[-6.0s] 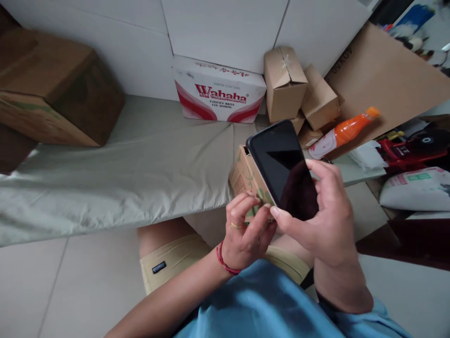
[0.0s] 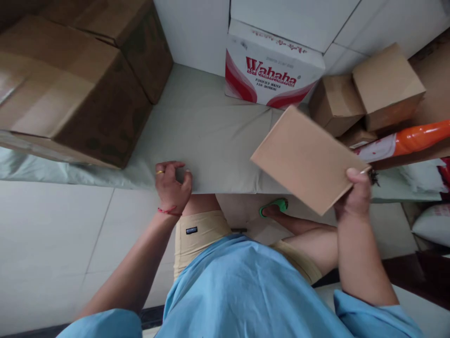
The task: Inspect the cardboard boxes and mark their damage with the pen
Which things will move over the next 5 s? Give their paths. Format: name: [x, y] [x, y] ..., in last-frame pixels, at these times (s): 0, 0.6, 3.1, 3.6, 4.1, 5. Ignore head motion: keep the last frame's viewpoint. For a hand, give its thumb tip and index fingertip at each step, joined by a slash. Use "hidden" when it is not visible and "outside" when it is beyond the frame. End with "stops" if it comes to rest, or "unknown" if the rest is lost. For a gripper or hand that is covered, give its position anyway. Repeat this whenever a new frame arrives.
small taped cardboard box with a corner hole: hidden [258, 195] [266, 215] [258, 207] [266, 239] [269, 163]
left hand: [189, 171]/[186, 166] [223, 204]/[218, 189] [197, 215]/[207, 201] [196, 226]/[202, 202] [221, 290]/[241, 228] [252, 116]/[233, 129]

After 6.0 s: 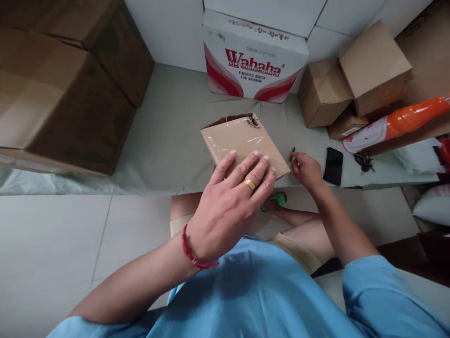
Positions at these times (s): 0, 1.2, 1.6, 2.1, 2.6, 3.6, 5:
pen with black grip: [292, 155] [289, 99] [273, 97] [266, 98] [262, 96] [288, 157] [282, 154]
small taped cardboard box with a corner hole: [244, 150] [239, 151] [240, 152] [240, 153] [239, 153] [217, 153] [167, 135]
left hand: [257, 191]/[277, 175] [269, 183]/[272, 158] [268, 184]/[272, 160] [267, 184]/[271, 159] [265, 181]/[271, 159] [247, 192]/[253, 164] [199, 187]/[127, 151]
right hand: [295, 162]/[290, 156] [265, 106]/[267, 119] [258, 106]/[260, 119] [258, 103]/[260, 118] [261, 105]/[262, 121] [290, 158]/[286, 150] [321, 178]/[338, 176]

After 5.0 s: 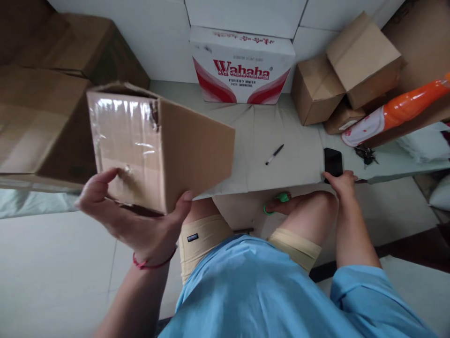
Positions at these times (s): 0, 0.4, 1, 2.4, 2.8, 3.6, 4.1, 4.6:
black smartphone: [333, 162] [327, 168] [333, 159] [322, 162] [329, 156] [327, 159] stops
small taped cardboard box with a corner hole: [158, 148] [224, 142] [242, 141] [198, 151] [204, 152] [202, 161] [225, 184] [202, 184]
left hand: [194, 195]/[121, 167] [253, 174]/[223, 154] [255, 180]/[255, 159] [214, 188]/[192, 164] [233, 192]/[203, 166] [227, 209]/[188, 181] unknown
right hand: [322, 175]/[340, 171] [325, 179]/[327, 171] [277, 185]/[307, 155] [308, 170]/[328, 164] [316, 167]/[333, 161] [236, 178]/[233, 159] [257, 189]/[245, 179] [235, 206]/[228, 183]

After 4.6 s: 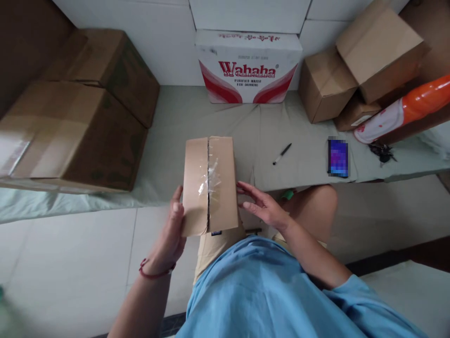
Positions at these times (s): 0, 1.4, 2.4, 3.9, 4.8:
small taped cardboard box with a corner hole: [210, 185] [159, 81] [144, 78] [147, 81] [147, 81]
small plain cardboard box with a torn corner: [326, 86] [326, 86] [326, 86] [319, 87] [245, 172]
right hand: [243, 207]/[236, 184] [263, 165]/[258, 165] [261, 165]/[256, 165] [326, 102]/[359, 90] [280, 158]/[268, 158]

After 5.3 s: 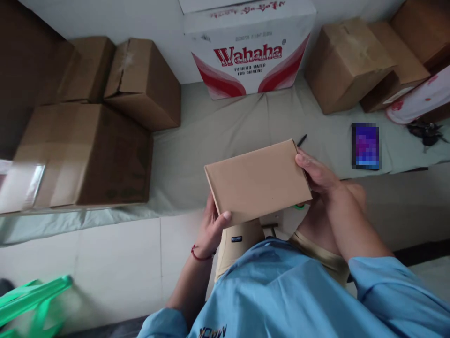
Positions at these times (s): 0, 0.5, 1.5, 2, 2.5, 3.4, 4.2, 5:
pen with black grip: [301, 142] [301, 142] [301, 142] [301, 142] [301, 142] [301, 142] [295, 144] [319, 137]
small plain cardboard box with a torn corner: [257, 181] [250, 172] [268, 170] [252, 181] [258, 175] [252, 178] [257, 146] [241, 144]
left hand: [226, 212]/[222, 190] [209, 210]/[235, 199] [220, 212]/[230, 190] [261, 231]/[215, 208] [240, 217]/[230, 208] [244, 220]/[262, 220] [269, 230]/[233, 180] [251, 189]/[226, 153]
right hand: [295, 154]/[279, 150] [307, 156]/[284, 150] [319, 137]/[305, 140] [313, 132]/[292, 145] [310, 152]/[302, 148] [287, 157]/[278, 151] [292, 152]/[292, 149] [306, 130]/[307, 135]

